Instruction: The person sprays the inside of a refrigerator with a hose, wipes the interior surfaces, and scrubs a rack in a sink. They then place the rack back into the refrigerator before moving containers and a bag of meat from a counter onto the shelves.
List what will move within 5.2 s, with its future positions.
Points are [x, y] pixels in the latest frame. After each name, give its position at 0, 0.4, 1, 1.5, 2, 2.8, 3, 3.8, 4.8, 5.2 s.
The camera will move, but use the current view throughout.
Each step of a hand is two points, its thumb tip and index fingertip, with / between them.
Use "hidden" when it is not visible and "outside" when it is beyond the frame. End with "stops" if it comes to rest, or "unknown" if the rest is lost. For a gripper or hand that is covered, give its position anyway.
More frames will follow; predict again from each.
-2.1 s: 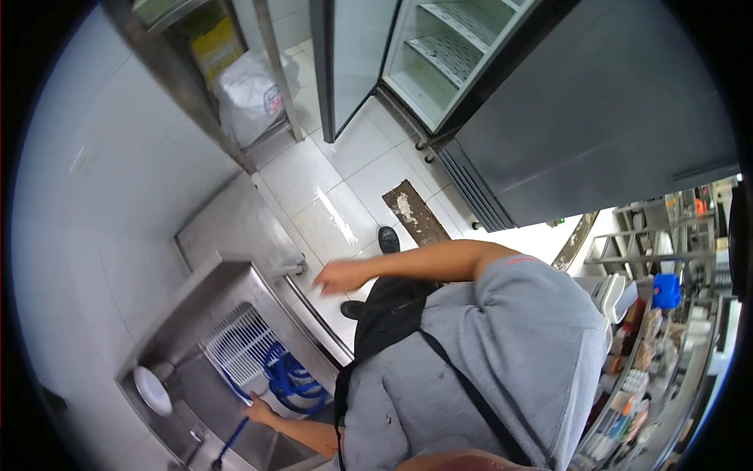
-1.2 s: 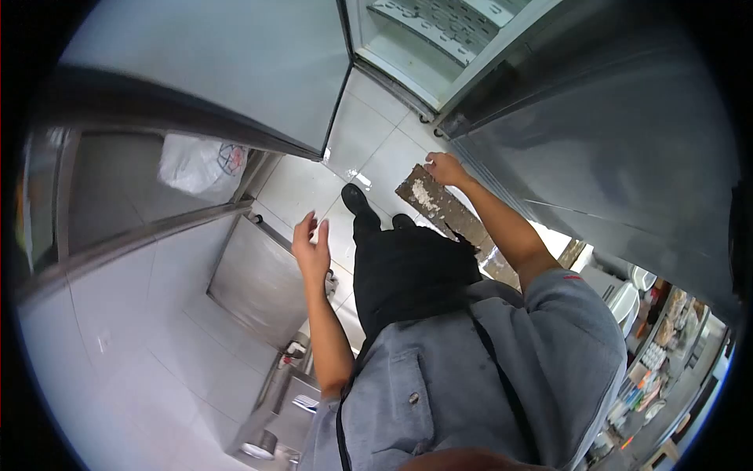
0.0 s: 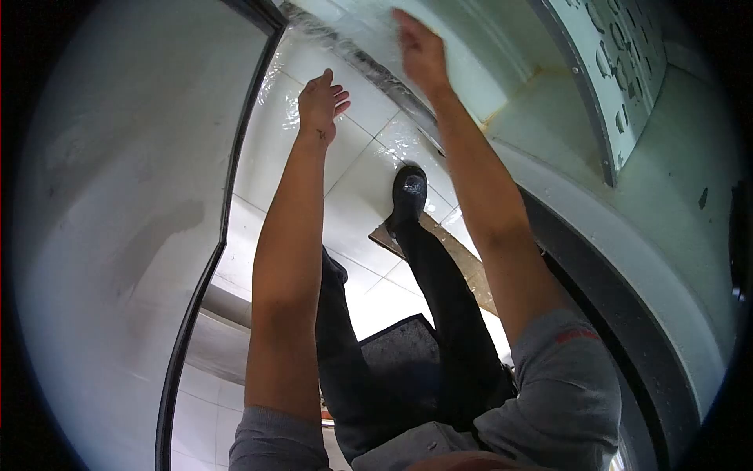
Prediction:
black-framed refrigerator door: [135, 200] [135, 200] [135, 200] [127, 184] [117, 191] [123, 181] [122, 178] hidden hidden hidden
left hand: [331, 74]/[333, 80] [277, 236]/[279, 233] [287, 326]/[290, 328] [209, 322]/[205, 313] [195, 312]/[195, 305] [189, 311]/[191, 303] [187, 306]/[187, 302] [200, 422]/[178, 397] outside outside
right hand: [414, 33]/[410, 19] [419, 7]/outside outside outside [480, 24]/[488, 21] [434, 8]/[441, 1] [350, 13]/outside [507, 319]/[508, 303] [339, 457]/[320, 451] outside

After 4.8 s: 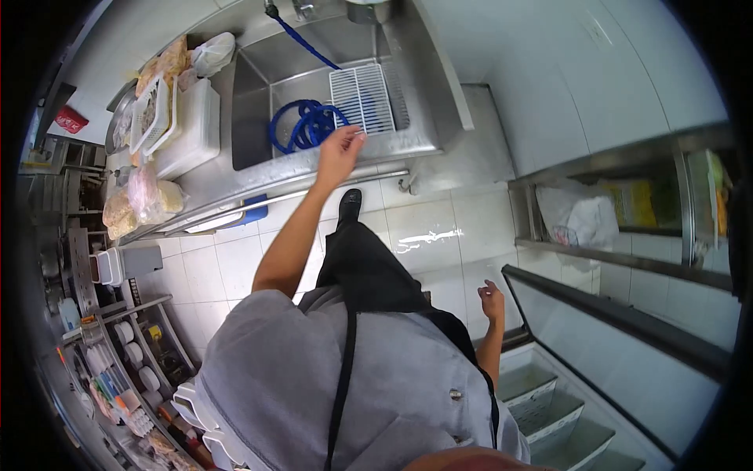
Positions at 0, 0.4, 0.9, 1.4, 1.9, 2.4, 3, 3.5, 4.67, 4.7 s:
white wire rack: [361, 99] [361, 99] [361, 99] [353, 101] [349, 100] [350, 103] [353, 113] [348, 98] [353, 109] [353, 107]
soapy pale blue sponge: hidden outside [359, 25] [349, 52] [341, 76] [324, 89] [367, 110] [375, 121] [385, 135] [383, 132]
left hand: [364, 137]/[360, 129] [329, 22]/[320, 8] [312, 22]/[317, 21] [336, 125]/[340, 119] [337, 114]/[330, 115] [337, 120]/[332, 120] [339, 126]/[336, 127] [352, 142]/[348, 118] [298, 170]/[299, 170] [298, 170]/[300, 170]
right hand: [480, 289]/[487, 279] [368, 128]/[366, 115] outside outside [342, 78]/[340, 69] [323, 92]/[321, 89] [364, 112]/[364, 109] [371, 118]/[384, 121] [378, 132]/[389, 134] [378, 130]/[389, 131]

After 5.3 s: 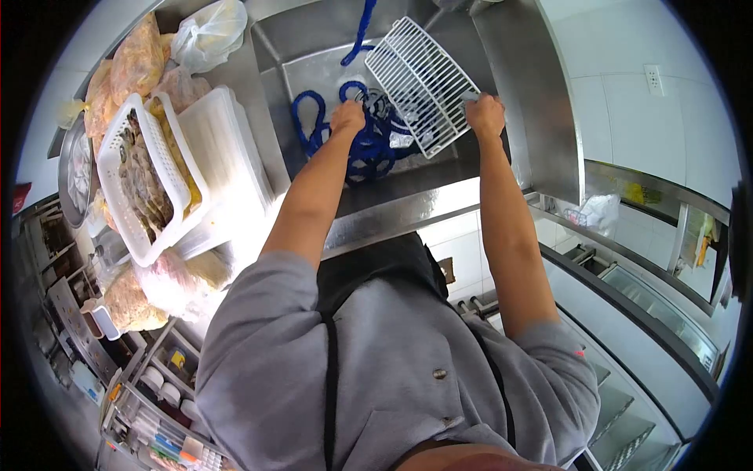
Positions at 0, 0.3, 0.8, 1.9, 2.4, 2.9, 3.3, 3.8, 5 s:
white wire rack: [424, 86] [421, 82] [417, 82] [438, 126] [406, 100] [401, 127] [419, 140] [407, 137] [357, 155]
blue hose: [362, 139] [370, 135] [377, 133] [422, 124] stops
soapy pale blue sponge: [469, 100] [461, 101] [451, 109] [364, 67] [363, 122] [383, 145] [380, 46] [414, 63] hidden
left hand: [358, 103]/[352, 110] [366, 112]/[360, 112] [370, 98]/[367, 97] [397, 171]/[382, 114] [370, 142]/[350, 91] [362, 186]/[320, 130] [371, 210]/[329, 153] [351, 189]/[316, 145] [323, 185]/[290, 146]
right hand: [472, 102]/[480, 102] [465, 104]/[472, 101] [456, 114]/[463, 105] [404, 75]/[403, 56] [395, 138]/[394, 118] [404, 167]/[397, 152] [414, 55]/[406, 42] [436, 73]/[439, 59] outside

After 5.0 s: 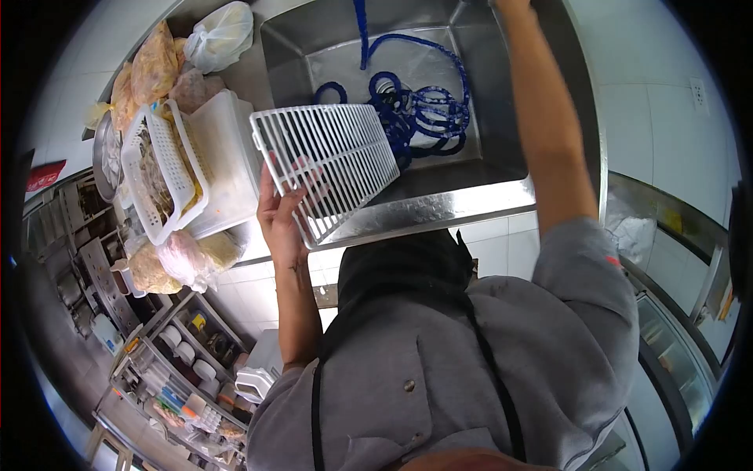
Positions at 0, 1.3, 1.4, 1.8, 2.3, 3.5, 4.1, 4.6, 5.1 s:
white wire rack: [333, 161] [423, 77] [420, 79] [398, 73] [374, 74] [384, 72] [370, 77] [377, 68] [373, 63]
blue hose: [414, 114] [403, 157] [408, 160] [391, 162] [397, 161] [409, 161] stops
left hand: [295, 190]/[269, 153] [427, 41]/[441, 24] [419, 40]/[437, 22] [388, 46]/[381, 31] [347, 48]/[335, 40] [368, 37]/[355, 14] [360, 46]/[348, 29] [374, 38]/[377, 29] [373, 25]/[368, 25]
right hand: outside [431, 96]/[436, 81] [424, 84]/[431, 64] [367, 103]/[367, 88] [399, 52]/[409, 41] [427, 62]/[425, 55] [423, 75]/[419, 62] [429, 79]/[424, 67] [398, 68]/[388, 55]

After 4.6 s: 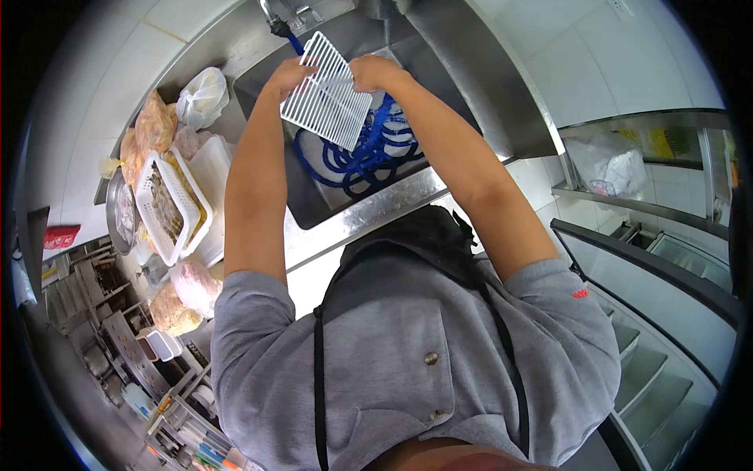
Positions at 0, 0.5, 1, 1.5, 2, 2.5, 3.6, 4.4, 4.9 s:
white wire rack: [326, 92] [323, 90] [319, 97] [327, 92] [332, 89] [317, 107] [306, 111] [307, 128] [292, 114]
left hand: [316, 69]/[318, 62] [314, 60]/[311, 62] [293, 96]/[296, 95] [311, 81]/[311, 84] [313, 88]/[314, 84] [297, 109]/[298, 105] [272, 110]/[274, 114] [272, 125]/[277, 129] [254, 115]/[258, 116]
right hand: [362, 83]/[357, 77] [334, 81]/[326, 75] [308, 100]/[303, 96] [342, 88]/[336, 84] [373, 118]/[371, 111] [352, 123]/[348, 115] [376, 105]/[370, 99] [344, 112]/[344, 105] [347, 141]/[346, 135]

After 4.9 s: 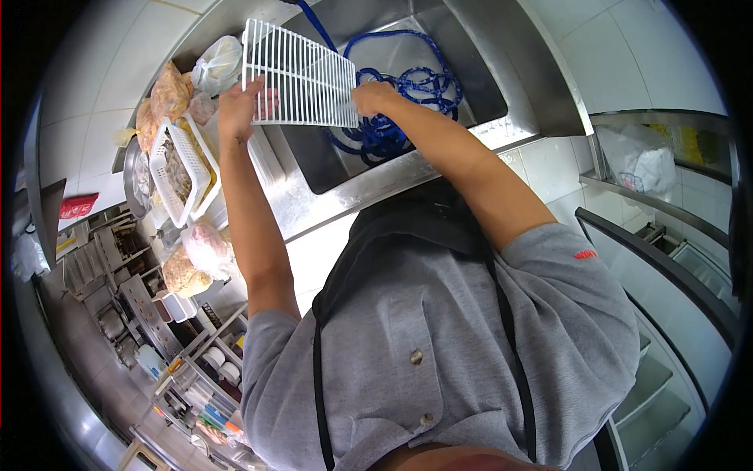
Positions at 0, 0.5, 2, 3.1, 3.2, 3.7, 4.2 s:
white wire rack: [302, 78] [291, 83] [307, 101] [256, 172] [256, 177] [246, 132] [233, 135]
blue hose: [397, 112] [387, 117] [392, 117] [364, 90] [364, 91] [372, 104] [371, 104]
left hand: [262, 79]/[268, 80] [247, 86]/[254, 89] [267, 101]/[276, 104] [247, 165]/[251, 170] [246, 169]/[249, 174] [241, 171]/[248, 169] [230, 170]/[234, 165]
right hand: [363, 106]/[363, 100] [377, 107]/[375, 101] [369, 87]/[370, 85] [361, 137]/[362, 131] [360, 138]/[361, 133] [379, 40]/[385, 40] outside

